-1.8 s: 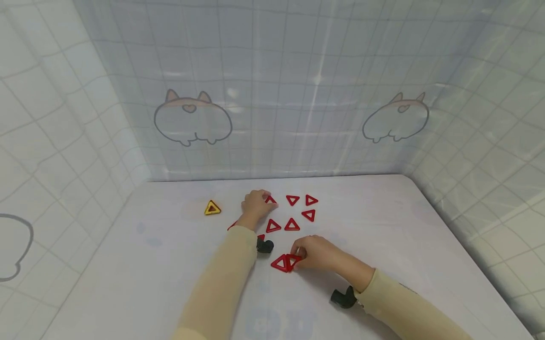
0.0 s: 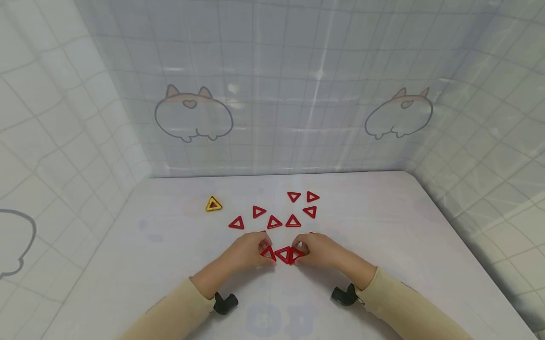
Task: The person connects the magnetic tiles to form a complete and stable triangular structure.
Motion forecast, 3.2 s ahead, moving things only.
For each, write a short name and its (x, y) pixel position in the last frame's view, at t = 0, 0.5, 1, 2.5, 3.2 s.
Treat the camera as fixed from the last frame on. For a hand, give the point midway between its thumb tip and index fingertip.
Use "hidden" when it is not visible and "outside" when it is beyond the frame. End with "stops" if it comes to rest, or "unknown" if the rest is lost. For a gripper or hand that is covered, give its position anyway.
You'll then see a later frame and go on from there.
red and yellow triangle tile: (268, 253) (271, 259) (273, 258) (278, 252) (279, 252)
right hand: (287, 259) (287, 259) (285, 260) (282, 254) (279, 250)

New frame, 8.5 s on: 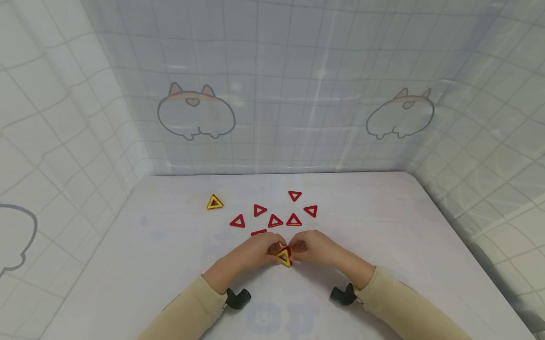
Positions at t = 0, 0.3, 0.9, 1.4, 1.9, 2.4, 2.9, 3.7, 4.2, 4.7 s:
joined pair of red and yellow triangle tiles: (285, 256) (285, 256) (287, 257) (286, 253) (273, 217) (263, 194) stops
red and yellow triangle tile: (284, 256) (284, 256) (285, 256) (285, 253) (272, 217) (263, 194) (261, 194) hidden hidden hidden
red and yellow triangle tile: (290, 252) (288, 253) (288, 256) (287, 253) (273, 217) (264, 194) (262, 194) hidden hidden hidden
red and yellow triangle tile: (312, 211) (312, 211) (312, 211) (312, 211) (311, 211) (311, 211) (311, 212) (321, 216) (318, 224) (314, 229)
left hand: (276, 258) (276, 258) (279, 255) (280, 251) (265, 214) (256, 190) (254, 191) (240, 209) (235, 223) (236, 223)
right hand: (283, 257) (282, 256) (286, 253) (302, 229) (306, 210) (303, 213) (304, 215) (312, 221) (309, 230) (304, 234)

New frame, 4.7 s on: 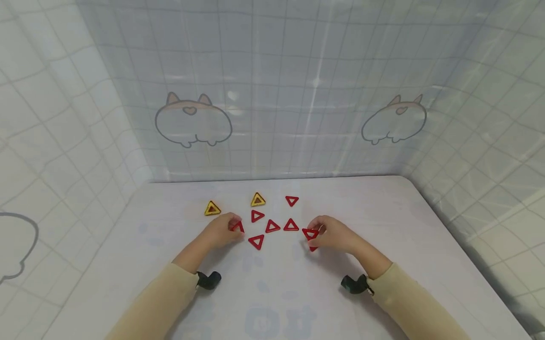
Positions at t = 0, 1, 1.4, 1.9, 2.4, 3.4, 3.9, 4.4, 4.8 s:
red and yellow triangle tile: (311, 233) (295, 253) (294, 255) (290, 257) stops
red and yellow triangle tile: (238, 227) (274, 260) (274, 263) (275, 261) stops
red and yellow triangle tile: (292, 200) (292, 200) (292, 200) (292, 200) (292, 200) (292, 200) (291, 200) (292, 199) (298, 211)
left hand: (234, 229) (271, 267) stops
right hand: (302, 239) (285, 260) (284, 262) (280, 263) (279, 260) (285, 200) (283, 202) (285, 204) (286, 215)

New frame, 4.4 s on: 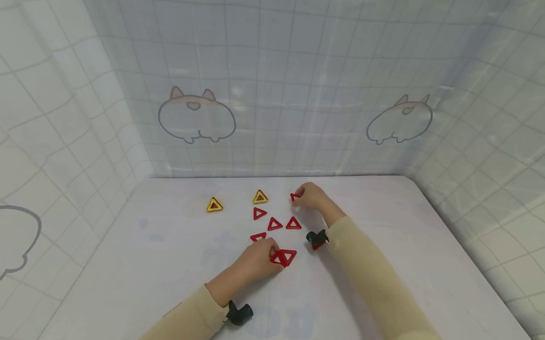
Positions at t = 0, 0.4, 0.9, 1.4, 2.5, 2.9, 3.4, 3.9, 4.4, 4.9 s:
red and yellow triangle tile: (278, 258) (278, 257) (279, 257) (279, 256) (279, 253) (281, 249) (282, 249) (285, 250) (288, 251) (289, 252)
red and yellow triangle tile: (295, 197) (301, 210) (306, 236) (301, 252) (295, 253) stops
left hand: (274, 265) (274, 263) (274, 263) (274, 262) (272, 258) (276, 253) (278, 253) (279, 253) stops
right hand: (287, 202) (289, 213) (294, 241) (289, 259) (291, 256) (286, 253) (283, 251) (288, 247) (307, 239) (307, 244)

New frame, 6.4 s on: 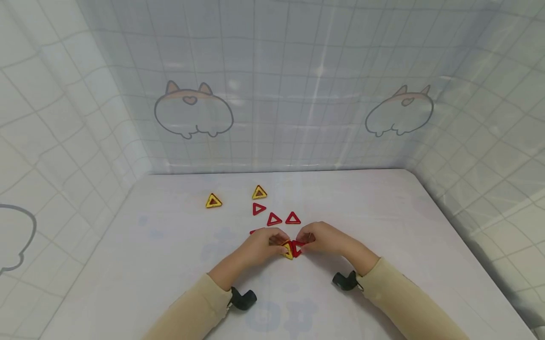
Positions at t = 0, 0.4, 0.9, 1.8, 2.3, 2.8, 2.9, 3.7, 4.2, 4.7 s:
red and yellow triangle tile: (289, 249) (288, 250) (288, 249) (289, 250) (288, 250) (291, 243) (293, 238) (306, 201) (306, 194) (305, 194)
red and yellow triangle tile: (287, 249) (287, 249) (288, 249) (288, 250) (288, 250) (291, 243) (293, 238) (306, 201) (306, 194) (305, 194)
red and yellow triangle tile: (289, 250) (288, 250) (288, 250) (289, 251) (288, 250) (291, 243) (293, 238) (306, 201) (306, 194) (305, 194)
red and yellow triangle tile: (295, 247) (298, 248) (294, 248) (290, 248) (289, 250) (292, 242) (294, 237) (306, 201) (306, 194) (305, 194)
left hand: (281, 248) (281, 248) (280, 248) (280, 249) (270, 237) (247, 210) (247, 209) (248, 211) stops
right hand: (292, 249) (292, 250) (286, 249) (284, 250) (280, 248) (284, 242) (286, 237) (299, 197) (299, 189) (298, 189)

